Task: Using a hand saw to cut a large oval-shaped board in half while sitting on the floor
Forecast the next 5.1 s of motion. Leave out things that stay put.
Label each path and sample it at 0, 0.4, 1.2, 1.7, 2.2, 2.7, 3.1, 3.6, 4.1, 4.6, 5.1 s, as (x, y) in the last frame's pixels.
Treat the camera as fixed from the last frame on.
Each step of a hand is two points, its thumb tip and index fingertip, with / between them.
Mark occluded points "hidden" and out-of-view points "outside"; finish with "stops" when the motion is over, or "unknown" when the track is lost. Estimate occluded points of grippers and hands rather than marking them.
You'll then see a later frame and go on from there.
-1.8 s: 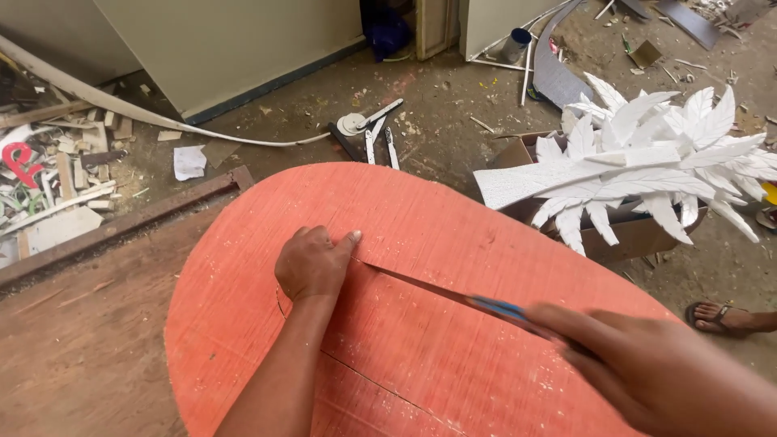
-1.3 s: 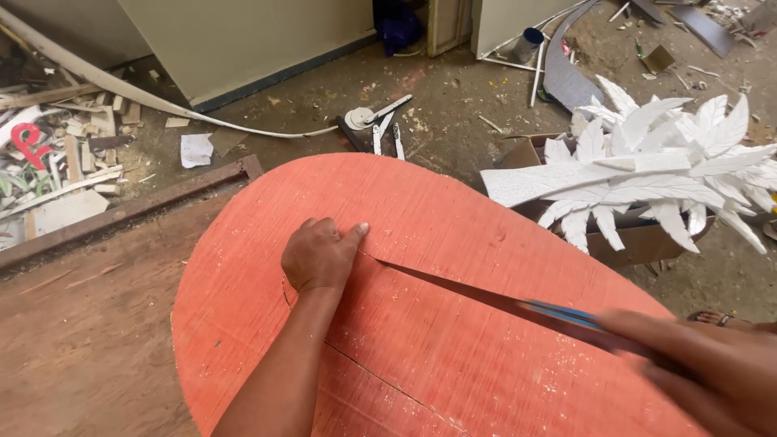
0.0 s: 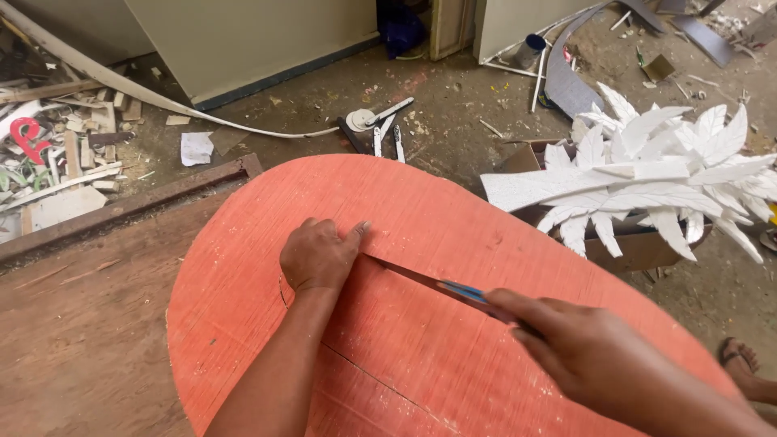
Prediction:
hand saw with blue and black handle: (455, 291) (447, 289) (432, 284) (466, 298) (508, 311) (532, 312) (550, 325) (461, 283) (418, 281) (441, 285) (512, 307)
left hand: (363, 225)/(335, 253) (365, 227)/(336, 253) (351, 226)/(336, 255) (342, 225)/(335, 253) stops

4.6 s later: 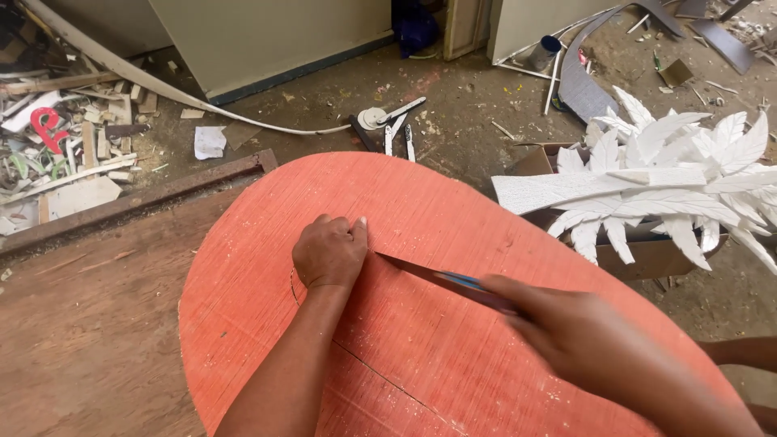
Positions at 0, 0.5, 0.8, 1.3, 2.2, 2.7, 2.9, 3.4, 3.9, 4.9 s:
hand saw with blue and black handle: (455, 283) (527, 308) (487, 304) (434, 279) (586, 322) (578, 321) (466, 286) (557, 311) (589, 326) (463, 281)
right hand: (524, 328)/(496, 285) (609, 356)/(570, 305) (559, 352)/(527, 308) (497, 325)/(474, 287) (681, 368)/(639, 315) (670, 370)/(619, 304) (532, 329)/(504, 284) (645, 350)/(600, 296) (702, 370)/(646, 303) (528, 319)/(494, 275)

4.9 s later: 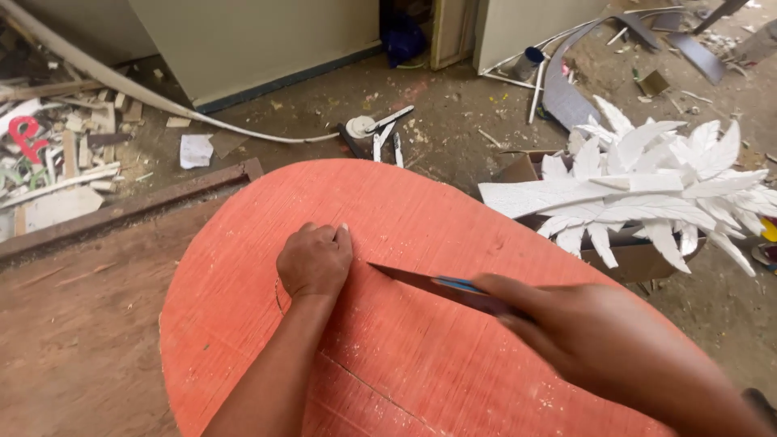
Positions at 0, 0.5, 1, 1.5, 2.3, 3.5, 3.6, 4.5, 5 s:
hand saw with blue and black handle: (452, 289) (409, 274) (415, 278) (489, 295) (407, 281) (544, 307) (528, 307) (436, 286) (407, 275)
right hand: (516, 326)/(482, 283) (459, 295)/(431, 264) (464, 300)/(435, 274) (552, 323)/(515, 277) (462, 316)/(437, 275) (676, 370)/(635, 308) (644, 368)/(611, 312) (511, 329)/(491, 289) (460, 308)/(449, 279)

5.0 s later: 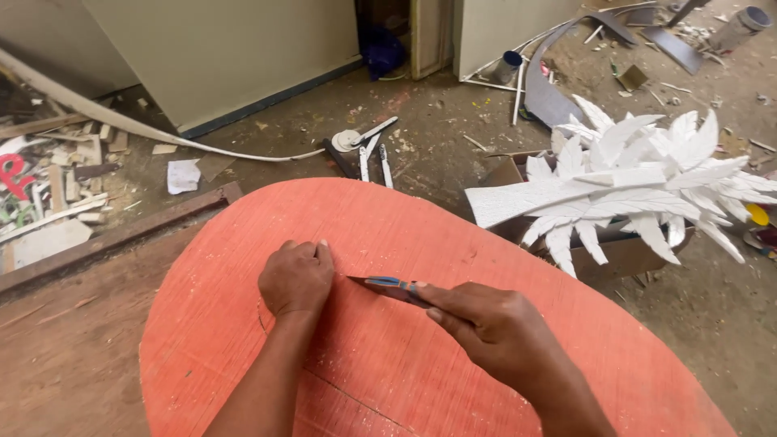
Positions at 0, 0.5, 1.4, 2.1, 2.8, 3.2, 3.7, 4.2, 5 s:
hand saw with blue and black handle: (385, 286) (422, 298) (522, 311) (448, 299) (403, 292) (480, 298) (512, 318) (470, 309) (451, 296)
left hand: (317, 242)/(315, 268) (316, 243)/(314, 273) (316, 240)/(314, 270) (315, 243)/(315, 268) (316, 242)/(316, 270) (314, 240)/(314, 272) (313, 240)/(311, 272) (326, 240)/(316, 269) (338, 244)/(317, 270)
right hand: (439, 316)/(426, 288) (502, 334)/(481, 296) (648, 355)/(604, 304) (525, 329)/(506, 295) (473, 320)/(463, 300) (591, 329)/(588, 309) (630, 381)/(617, 326) (571, 367)/(550, 321) (536, 333)/(527, 306)

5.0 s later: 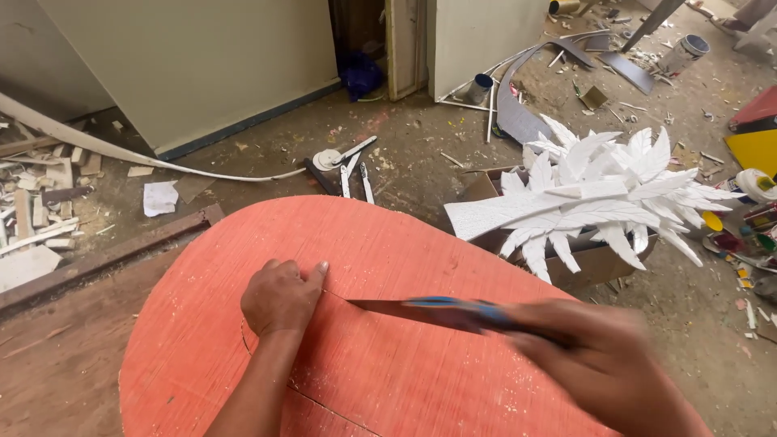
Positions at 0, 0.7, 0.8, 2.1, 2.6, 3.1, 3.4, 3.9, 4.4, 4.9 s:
hand saw with blue and black handle: (432, 311) (409, 310) (393, 308) (470, 306) (425, 312) (400, 307) (450, 320) (403, 302) (399, 310) (391, 310)
left hand: (322, 263)/(300, 290) (338, 267)/(299, 290) (336, 266)/(300, 290) (328, 263)/(299, 289) stops
right hand: (512, 342)/(503, 316) (484, 340)/(473, 317) (460, 340)/(450, 316) (569, 344)/(541, 301) (512, 342)/(481, 305) (471, 340)/(450, 304) (565, 358)/(522, 302) (487, 335)/(459, 301) (474, 333)/(454, 301) (456, 327)/(440, 298)

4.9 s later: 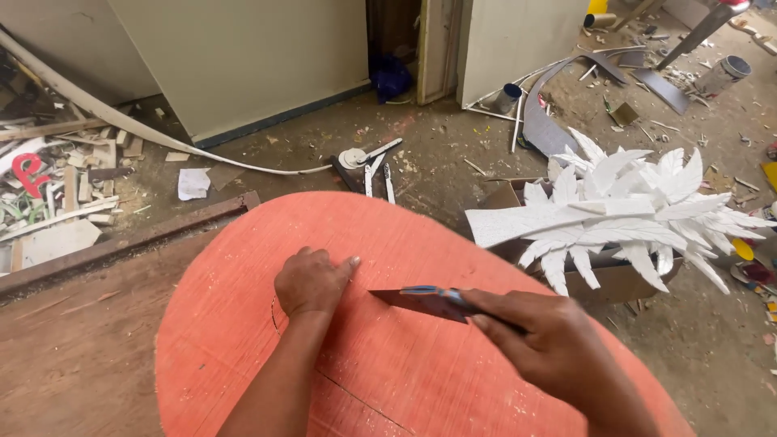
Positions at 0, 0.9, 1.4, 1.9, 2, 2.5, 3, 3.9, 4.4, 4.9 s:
hand saw with blue and black handle: (420, 299) (527, 303) (516, 306) (545, 324) (524, 312) (535, 324) (545, 326) (563, 330) (452, 291) (415, 286)
right hand: (482, 320)/(468, 292) (643, 329)/(610, 283) (625, 342)/(601, 296) (674, 362)/(641, 307) (632, 350)/(611, 307) (656, 363)/(628, 319) unknown

